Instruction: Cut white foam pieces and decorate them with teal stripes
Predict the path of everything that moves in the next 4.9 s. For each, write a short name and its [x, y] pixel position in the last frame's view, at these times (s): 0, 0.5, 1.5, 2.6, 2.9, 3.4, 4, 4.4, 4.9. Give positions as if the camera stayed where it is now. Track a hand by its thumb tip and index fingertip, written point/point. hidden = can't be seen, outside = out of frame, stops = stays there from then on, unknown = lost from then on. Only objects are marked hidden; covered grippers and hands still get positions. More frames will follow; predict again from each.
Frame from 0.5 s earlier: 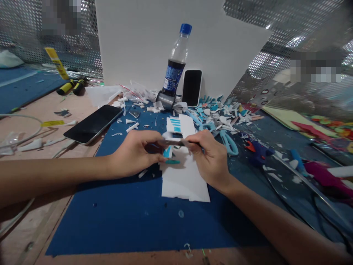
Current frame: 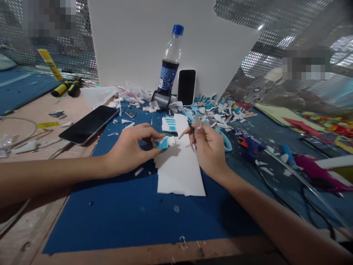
green-handled craft knife: [193, 129] [179, 136] [175, 138] [173, 145] [184, 131] [182, 132] [178, 137] [174, 139] [173, 141]
left hand: [162, 147]/[163, 142] [165, 147]/[167, 136] [163, 147]/[165, 140] [168, 150]/[166, 146] [163, 150]/[166, 141] [162, 145]/[165, 135] [163, 144]/[164, 134] [164, 145]/[166, 141] [164, 147]/[168, 142]
right hand: [197, 122]/[187, 137] [184, 133]/[176, 150] [179, 137]/[179, 157] [178, 142]/[179, 163] [187, 130]/[179, 145] [175, 143]/[173, 144] [179, 139]/[179, 154] [177, 141]/[177, 159] [176, 144]/[176, 161]

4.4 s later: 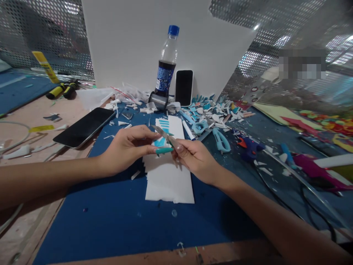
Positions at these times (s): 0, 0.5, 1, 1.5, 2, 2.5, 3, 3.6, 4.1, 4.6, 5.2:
green-handled craft knife: [171, 141] [170, 143] [169, 145] [172, 148] [184, 136] [183, 132] [175, 138] [174, 139] [171, 142] [174, 140] [170, 142]
left hand: [160, 148]/[162, 143] [160, 150]/[164, 144] [163, 152]/[164, 147] [164, 151]/[166, 144] [162, 149]/[161, 135] [160, 146]/[160, 138] [158, 144]/[160, 136] [160, 147]/[160, 142] [161, 145]/[161, 142] [160, 146]/[161, 140] [162, 149]/[161, 144]
right hand: [173, 144]/[174, 161] [172, 147]/[173, 163] [172, 149]/[171, 166] [176, 147]/[176, 169] [173, 144]/[170, 145] [183, 133]/[172, 147] [178, 138]/[176, 156] [175, 141]/[180, 159] [173, 144]/[177, 162] [175, 142]/[180, 160] [172, 145]/[179, 164]

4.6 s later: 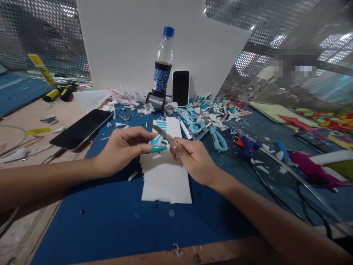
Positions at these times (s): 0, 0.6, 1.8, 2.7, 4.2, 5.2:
green-handled craft knife: [170, 140] [167, 142] [165, 151] [183, 140] [171, 138] [166, 141]
small white and teal foam piece: [156, 141] [156, 144] [157, 150] [159, 143] [155, 138] [153, 141]
left hand: [157, 147]/[157, 140] [158, 149]/[157, 144] [160, 154]/[158, 150] [157, 149]/[157, 140] [157, 145]/[156, 136] [153, 146]/[152, 141]
right hand: [171, 142]/[177, 160] [168, 145]/[176, 164] [166, 151]/[175, 171] [167, 150]/[164, 147] [175, 139]/[171, 153] [170, 144]/[172, 160]

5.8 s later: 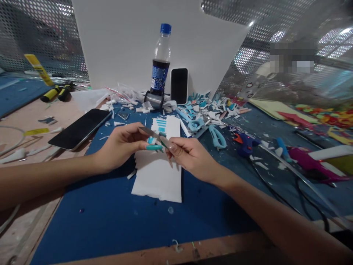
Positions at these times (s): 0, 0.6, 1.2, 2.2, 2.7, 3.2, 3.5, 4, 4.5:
green-handled craft knife: [163, 141] [162, 145] [165, 143] [180, 134] [183, 134] [185, 132] [181, 139] [176, 134] [169, 143]
left hand: [153, 145]/[152, 140] [158, 148]/[152, 143] [155, 146]/[153, 142] [153, 144]/[158, 134] [151, 142]/[159, 132] [152, 146]/[159, 121] [154, 145]/[157, 128] [155, 146]/[154, 130] [151, 144]/[156, 127]
right hand: [165, 144]/[170, 161] [164, 147]/[170, 165] [168, 141]/[170, 161] [166, 141]/[165, 145] [160, 147]/[167, 142] [163, 139]/[166, 142] [159, 147]/[157, 145] [178, 135]/[169, 140] [169, 144]/[165, 142]

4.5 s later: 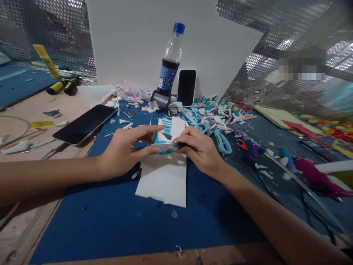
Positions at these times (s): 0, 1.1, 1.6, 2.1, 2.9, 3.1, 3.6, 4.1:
green-handled craft knife: [175, 146] [173, 150] [175, 146] [174, 149] [172, 154] [173, 151] [172, 150] [171, 154]
small white and teal foam piece: [161, 139] [161, 144] [160, 140] [161, 142] [162, 148] [162, 143] [159, 141] [160, 146]
left hand: [158, 145]/[164, 129] [154, 148]/[173, 134] [157, 144]/[165, 130] [155, 145]/[168, 130] [155, 148]/[171, 137] [155, 147]/[167, 127] [152, 145]/[164, 133] [154, 146]/[171, 136]
right hand: [176, 146]/[172, 144] [176, 150]/[170, 148] [180, 150]/[172, 146] [179, 151]/[169, 149] [174, 154]/[169, 152] [174, 151]/[169, 149] [173, 150]/[168, 149] [172, 154]/[168, 152]

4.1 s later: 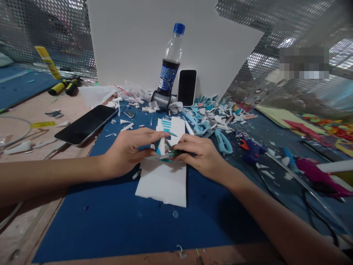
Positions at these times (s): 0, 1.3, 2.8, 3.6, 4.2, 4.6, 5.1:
green-handled craft knife: [172, 154] [174, 157] [172, 163] [172, 158] [173, 158] [173, 161] [173, 164]
small white and teal foam piece: [161, 146] [161, 151] [165, 160] [165, 154] [163, 153] [165, 157] [166, 162]
left hand: [155, 146]/[171, 136] [157, 153]/[174, 137] [158, 157]/[171, 149] [151, 149]/[171, 145] [153, 149]/[176, 139] [158, 152]/[171, 148] [159, 157]/[174, 151]
right hand: [173, 154]/[169, 152] [176, 163]/[169, 159] [172, 168]/[165, 165] [173, 167]/[168, 161] [174, 166]/[167, 160] [172, 169]/[165, 162] [173, 170]/[172, 170]

